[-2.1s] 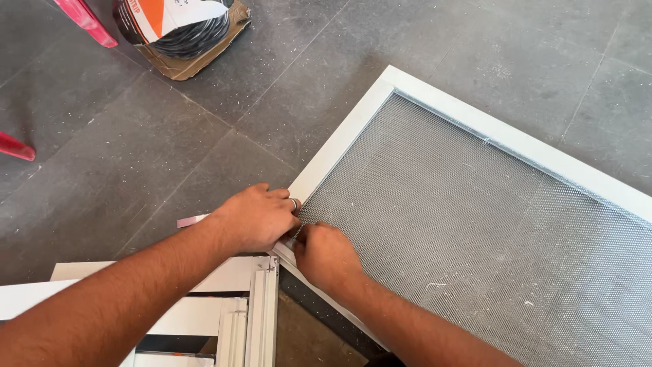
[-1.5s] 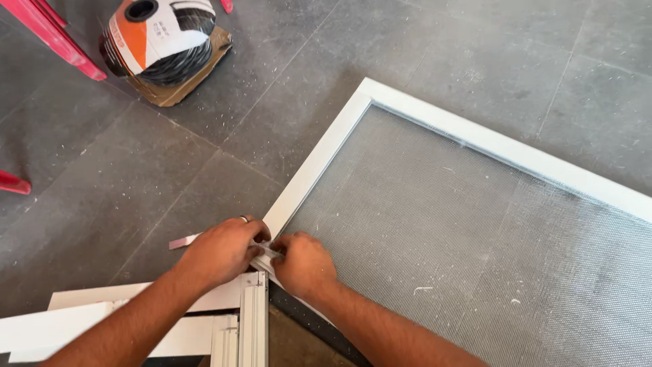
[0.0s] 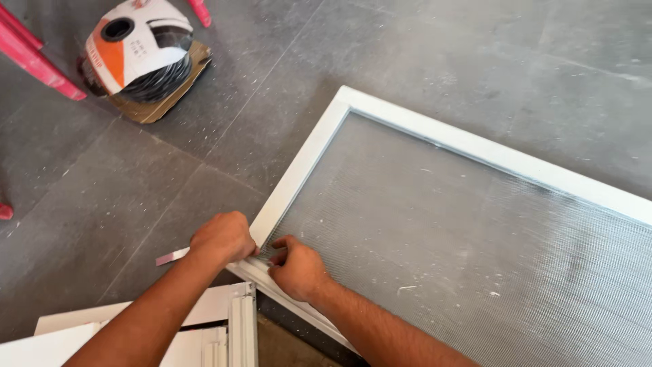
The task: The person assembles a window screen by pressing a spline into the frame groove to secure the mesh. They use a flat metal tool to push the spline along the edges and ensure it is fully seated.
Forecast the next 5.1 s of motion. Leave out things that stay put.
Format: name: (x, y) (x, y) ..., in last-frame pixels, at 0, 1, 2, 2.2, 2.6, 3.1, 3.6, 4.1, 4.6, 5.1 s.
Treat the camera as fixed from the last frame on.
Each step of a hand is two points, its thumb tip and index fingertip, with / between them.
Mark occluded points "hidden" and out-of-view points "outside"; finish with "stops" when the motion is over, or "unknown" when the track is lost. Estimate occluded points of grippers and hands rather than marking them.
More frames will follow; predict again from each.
long white window screen frame with mesh: (499, 280) (476, 256) (493, 247) (501, 241) (498, 255) (500, 253) (508, 257) (510, 260) (507, 261) (531, 271)
left hand: (255, 253)/(244, 244) outside/(477, 333) outside outside outside outside outside outside outside outside
right hand: (270, 271)/(275, 243) outside outside outside outside outside outside outside outside outside

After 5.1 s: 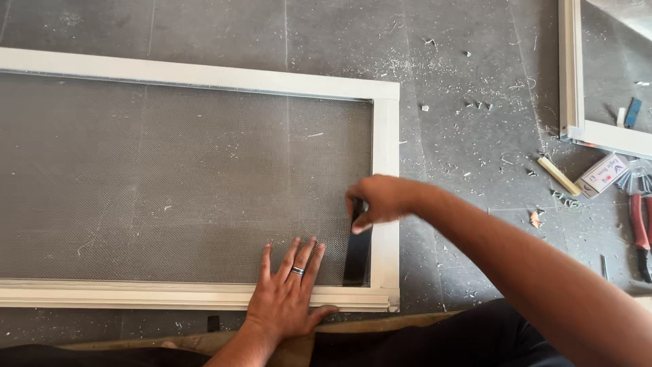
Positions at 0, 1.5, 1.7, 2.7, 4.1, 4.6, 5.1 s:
long white window screen frame with mesh: (138, 183) (126, 192) (126, 188) (129, 190) (147, 184) (153, 183) (166, 182)
black metal try square: (359, 245) (339, 254) (317, 250) (278, 245) (326, 206) (307, 260) (314, 260)
left hand: (336, 309)/(317, 246) (280, 271)/(268, 238) (254, 256)/(236, 228) (218, 250)/(198, 233) (331, 255)/(319, 210) (305, 247)/(300, 267) (308, 245)/(308, 259)
right hand: (350, 238)/(353, 223) (330, 246)/(333, 233) (317, 233)/(320, 223) (276, 232)/(281, 224) (361, 228)/(344, 222) (390, 202)/(401, 199) (387, 204)/(402, 200)

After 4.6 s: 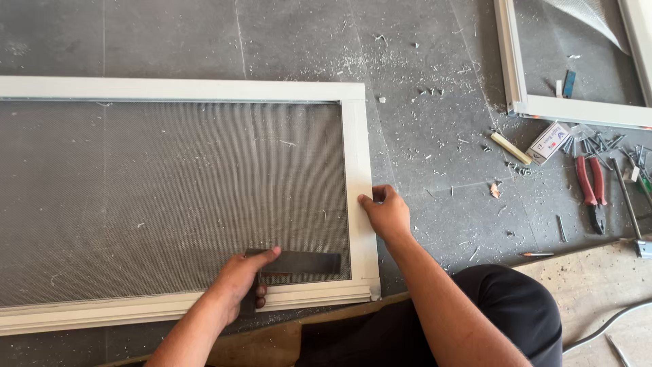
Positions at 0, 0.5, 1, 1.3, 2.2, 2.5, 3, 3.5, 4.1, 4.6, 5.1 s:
long white window screen frame with mesh: (117, 202) (130, 199) (127, 204) (122, 198) (109, 202) (118, 196) (114, 204) (115, 203) (107, 205) (74, 213) (98, 213)
black metal try square: (282, 263) (290, 263) (306, 260) (295, 259) (399, 155) (409, 139) (381, 142) (377, 145) (375, 147) (382, 151) (344, 204)
left hand: (279, 250)/(276, 271) (283, 248)/(285, 262) (293, 248)/(295, 268) (292, 247)/(294, 265) (368, 231)/(368, 204) (323, 301)/(341, 274) (332, 303)/(331, 273) (338, 304)/(332, 274) (344, 305)/(339, 276) (288, 311)/(289, 277) (262, 287)/(259, 263)
right hand: (362, 198)/(373, 194) (359, 201)/(374, 195) (358, 199)/(374, 195) (358, 196)/(373, 193) (407, 172)/(406, 165) (415, 153)/(415, 147) (387, 154)/(385, 149) (384, 156)/(381, 151) (381, 159)/(377, 154) (392, 162)/(389, 158) (347, 199)/(356, 196)

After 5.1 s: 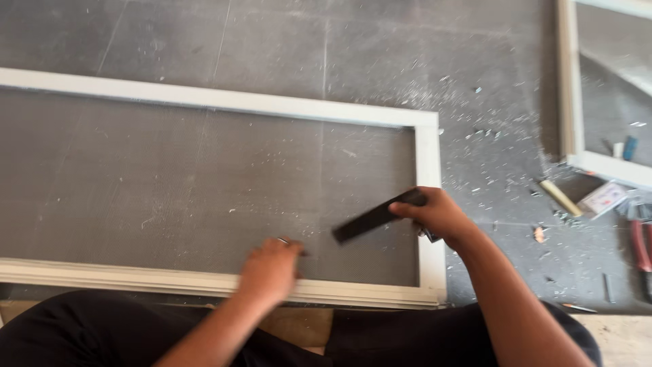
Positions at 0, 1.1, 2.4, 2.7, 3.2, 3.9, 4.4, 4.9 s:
long white window screen frame with mesh: (188, 189) (182, 183) (183, 194) (183, 193) (176, 183) (199, 162) (245, 154) (273, 155)
black metal try square: (387, 213) (290, 234) (193, 258) (241, 246) (424, 241) (464, 249) (482, 160) (476, 150)
left hand: (304, 276)/(303, 255) (269, 278)/(266, 274) (196, 289)/(197, 276) (201, 288)/(203, 279) (212, 293)/(220, 259) (253, 257)/(261, 245) (391, 287)/(381, 254) (443, 292)/(435, 264)
right hand: (391, 208)/(398, 209) (285, 233)/(289, 228) (198, 260)/(191, 246) (247, 250)/(247, 241) (416, 205)/(419, 213) (455, 219)/(452, 213) (492, 165)/(488, 168) (486, 158)/(485, 158)

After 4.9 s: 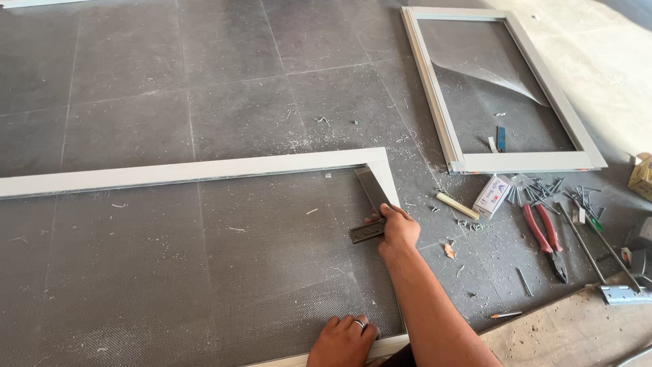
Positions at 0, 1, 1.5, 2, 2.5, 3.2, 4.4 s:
long white window screen frame with mesh: (143, 280) (154, 275) (144, 281) (162, 272) (141, 272) (117, 282) (128, 286)
black metal try square: (376, 199) (371, 194) (364, 193) (302, 243) (176, 316) (128, 363) (93, 334)
left hand: (383, 358)/(369, 328) (373, 333)/(369, 326) (370, 330)/(366, 322) outside/(206, 339) outside outside outside
right hand: (385, 206)/(387, 204) (377, 200)/(378, 198) (371, 196)/(372, 195) (322, 240)/(323, 233) (175, 293)/(182, 286) (125, 355)/(134, 342) (91, 313)/(103, 305)

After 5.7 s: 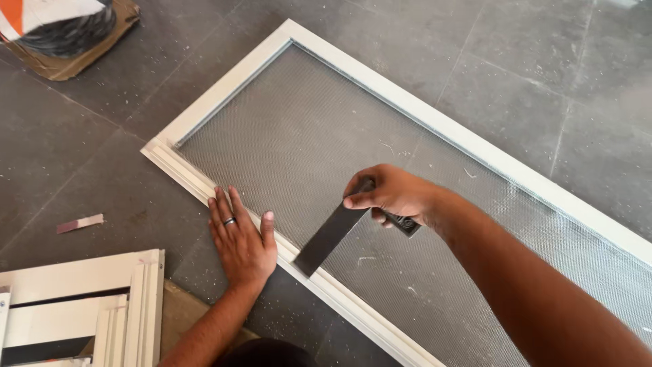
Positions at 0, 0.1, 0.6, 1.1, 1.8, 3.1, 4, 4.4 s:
long white window screen frame with mesh: (418, 240) (413, 240) (412, 227) (417, 229) (402, 223) (379, 207) (359, 203) (354, 199)
black metal try square: (339, 224) (341, 225) (346, 219) (337, 215) (308, 189) (262, 167) (232, 139) (229, 133)
left hand: (270, 214)/(229, 189) (270, 213)/(229, 190) (272, 213)/(231, 187) (268, 211)/(229, 187) (234, 199)/(193, 186) (216, 197)/(181, 184) (210, 191)/(168, 173) (210, 190)/(170, 173)
right hand: (343, 207)/(344, 210) (354, 205)/(355, 207) (356, 202)/(358, 204) (342, 201)/(344, 201) (315, 178)/(316, 177) (265, 157)/(268, 153) (232, 128)/(236, 125) (234, 122)/(235, 120)

